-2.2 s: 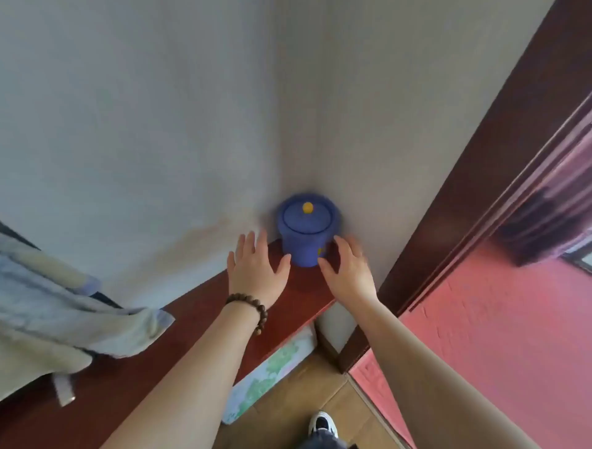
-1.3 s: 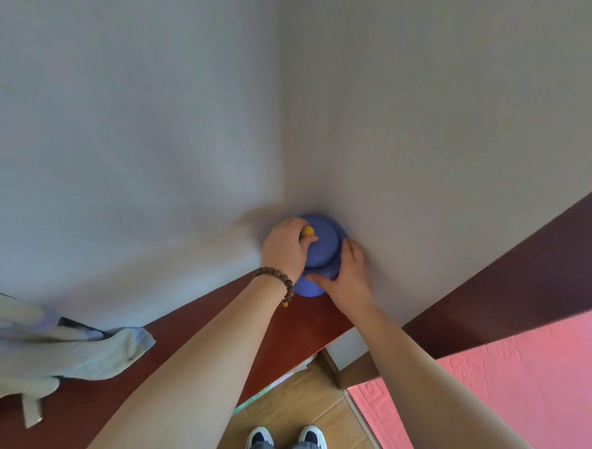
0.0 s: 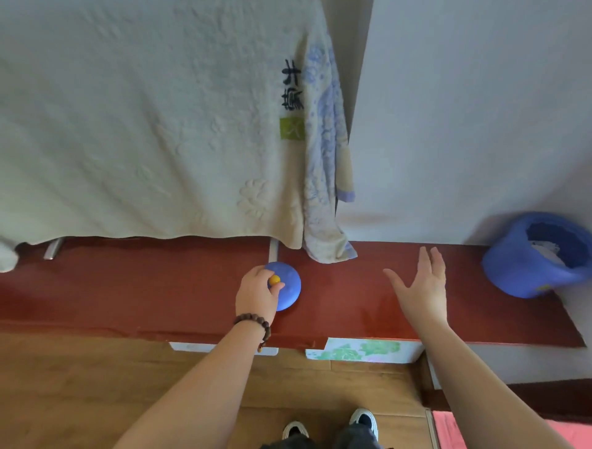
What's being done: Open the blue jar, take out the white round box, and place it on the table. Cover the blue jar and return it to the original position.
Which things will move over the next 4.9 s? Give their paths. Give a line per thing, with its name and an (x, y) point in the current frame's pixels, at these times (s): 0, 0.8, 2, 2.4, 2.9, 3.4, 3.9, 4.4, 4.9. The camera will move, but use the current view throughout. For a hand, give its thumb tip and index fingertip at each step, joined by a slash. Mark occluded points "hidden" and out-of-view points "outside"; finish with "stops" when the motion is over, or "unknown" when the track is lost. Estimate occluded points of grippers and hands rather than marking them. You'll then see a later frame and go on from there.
blue jar lid with yellow knob: (278, 285) (279, 286) (279, 286) (279, 286) (279, 286) (279, 286) (279, 286) (288, 285) (454, 236)
white round box: (546, 250) (546, 250) (558, 257) (565, 248) (468, 227) (359, 292) stops
left hand: (281, 281)/(273, 276) (413, 246)/(404, 227) (555, 254)/(545, 254) (569, 244)/(565, 235) (467, 215)/(459, 204) (354, 281)/(347, 271) (329, 282)/(321, 263) (288, 282)/(282, 277) (459, 234)/(452, 225)
right hand: (388, 266)/(426, 246) (469, 280)/(513, 264) (557, 266)/outside (556, 267)/outside (498, 253)/(530, 225) (410, 278)/(429, 251) (391, 284)/(408, 258) (374, 283)/(388, 258) (494, 267)/(522, 248)

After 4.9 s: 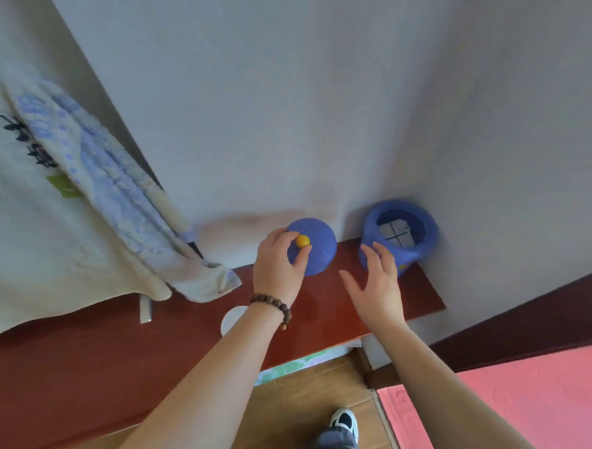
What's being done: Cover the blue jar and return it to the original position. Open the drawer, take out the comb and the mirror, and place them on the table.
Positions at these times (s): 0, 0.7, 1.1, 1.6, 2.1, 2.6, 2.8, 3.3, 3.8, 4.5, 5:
blue jar lid with yellow knob: (308, 246) (400, 226) (400, 225) (397, 226) (397, 226) hidden hidden hidden hidden hidden hidden
left hand: (305, 246)/(299, 238) (403, 221)/(397, 213) (403, 225)/(396, 209) (309, 254)/(288, 233) (123, 381)/(106, 358) outside outside outside/(82, 444) outside outside outside
right hand: (343, 268)/(364, 243) (388, 251)/(428, 225) (389, 249)/(430, 223) (332, 256)/(345, 231) (169, 367)/(190, 332) outside/(91, 425) outside/(113, 428) (188, 400)/(176, 412) (191, 429)/(176, 432) outside outside

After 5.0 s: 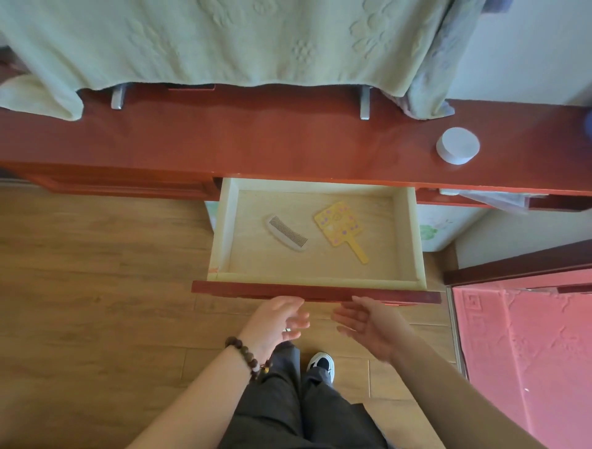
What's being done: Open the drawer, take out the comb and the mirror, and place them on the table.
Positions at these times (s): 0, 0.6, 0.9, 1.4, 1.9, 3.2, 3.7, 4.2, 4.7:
red-fronted wooden drawer: (316, 243) (316, 243) (316, 243) (316, 243) (316, 243) (316, 243) (316, 243) (316, 243) (317, 225)
cream comb: (287, 233) (287, 233) (291, 229) (294, 231) (293, 211) (294, 150) stops
yellow hand mirror: (339, 227) (339, 227) (339, 226) (336, 227) (338, 216) (331, 135) stops
left hand: (298, 307)/(304, 306) (309, 239)/(273, 209) (313, 249)/(275, 209) (313, 245)/(283, 209) (311, 231)/(276, 184) (309, 171)/(274, 125) (299, 244)/(282, 223) (304, 325)/(279, 285) (298, 301)/(283, 256)
right hand: (349, 301)/(340, 307) (339, 242)/(357, 233) (343, 247)/(359, 238) (346, 243)/(356, 243) (356, 232)/(358, 227) (339, 154)/(349, 144) (338, 245)/(361, 227) (332, 323)/(349, 284) (334, 304)/(344, 259)

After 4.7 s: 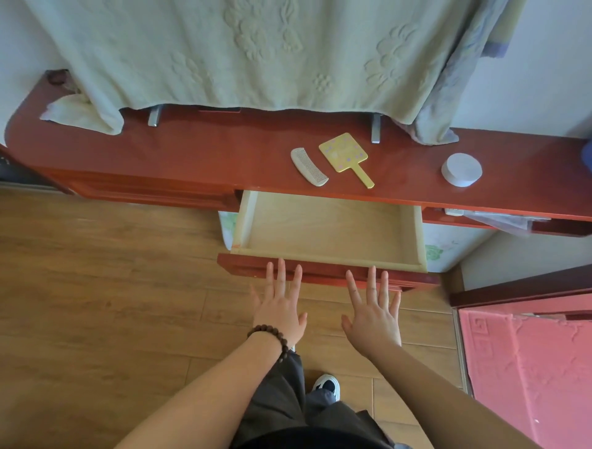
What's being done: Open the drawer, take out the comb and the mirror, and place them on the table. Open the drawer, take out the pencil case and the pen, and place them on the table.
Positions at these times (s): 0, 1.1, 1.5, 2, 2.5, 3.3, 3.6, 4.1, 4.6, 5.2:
red-fronted wooden drawer: (328, 237) (331, 218) (323, 215) (328, 212) stops
red-fronted wooden drawer: (143, 191) (143, 191) (143, 191) (143, 191) (143, 191) (143, 191) (143, 191) (143, 191) (161, 198) (153, 208)
left hand: (309, 308)/(297, 263) (312, 213)/(255, 213) (311, 199)/(257, 199) (297, 215)/(256, 196) (271, 265)/(243, 240) (129, 240)/(111, 216) (78, 224)/(70, 201) (93, 202)/(93, 196) (98, 189)/(135, 199) (89, 221)/(124, 227)
right hand: (343, 312)/(354, 269) (340, 215)/(395, 224) (338, 202)/(391, 211) (352, 206)/(393, 205) (329, 262)/(343, 240) (188, 246)/(209, 229) (135, 234)/(162, 220) (153, 216)/(178, 209) (200, 197)/(201, 209) (193, 227)/(194, 234)

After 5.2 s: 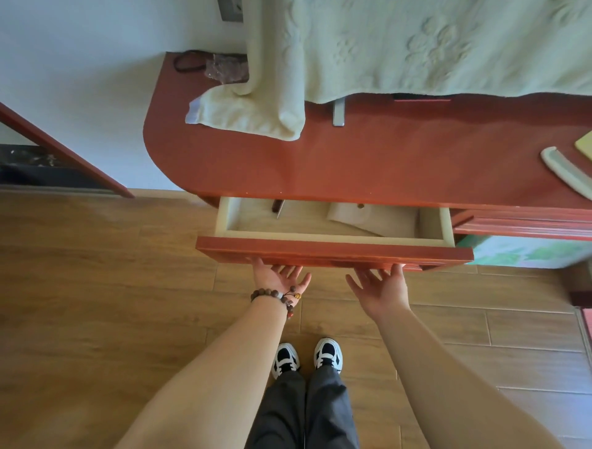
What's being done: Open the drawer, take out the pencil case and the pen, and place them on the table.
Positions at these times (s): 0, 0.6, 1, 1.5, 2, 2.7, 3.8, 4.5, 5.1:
red-fronted wooden drawer: (333, 231) (335, 265) (331, 282) stops
cream pencil case: (372, 218) (372, 218) (372, 218) (372, 218) (372, 218) (371, 299) (456, 174) (455, 155) (465, 148)
dark brown pen: (277, 206) (277, 206) (277, 206) (277, 206) (277, 206) (280, 262) (368, 155) (367, 152) (384, 152)
left hand: (256, 252)/(290, 255) (254, 316)/(284, 314) (249, 345)/(279, 340) (298, 379)/(305, 374) (308, 321)/(300, 298) (281, 265)/(274, 252) (402, 142)/(383, 134) (398, 144)/(369, 142) (297, 177)/(282, 152)
right hand: (393, 254)/(374, 258) (406, 317)/(373, 312) (399, 348)/(369, 339) (386, 374)/(371, 370) (381, 302)/(381, 301) (358, 294)/(372, 270) (484, 142)/(485, 150) (472, 143)/(479, 144) (334, 237)/(338, 235)

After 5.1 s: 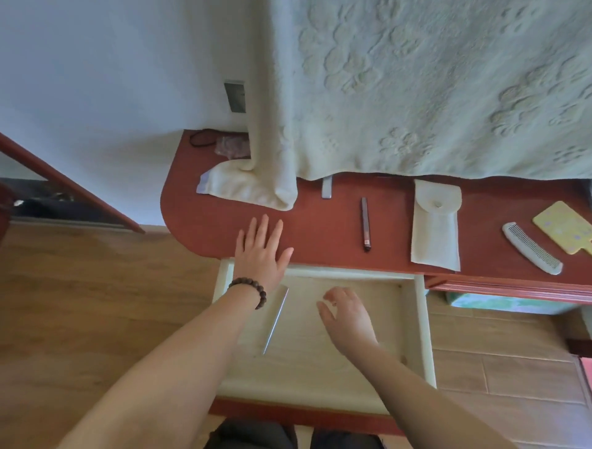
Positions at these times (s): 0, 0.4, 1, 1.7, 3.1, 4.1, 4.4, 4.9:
red-fronted wooden drawer: (319, 347) (319, 347) (319, 347) (319, 347) (319, 347) (319, 303) (320, 292) (319, 280)
thin pale pink pen: (276, 320) (274, 321) (286, 315) (383, 221) stops
left hand: (289, 247)/(278, 222) (288, 247)/(279, 218) (290, 248)/(279, 218) (291, 246)/(280, 217) (275, 362)/(253, 323) (295, 351)/(241, 319) (296, 318)/(247, 288) (302, 288)/(234, 282)
right hand: (320, 302)/(324, 298) (272, 312)/(282, 310) (296, 324)/(294, 321) (383, 218)/(385, 218) (349, 396)/(396, 369) (346, 346)/(417, 339) (348, 310)/(415, 303) (344, 289)/(411, 303)

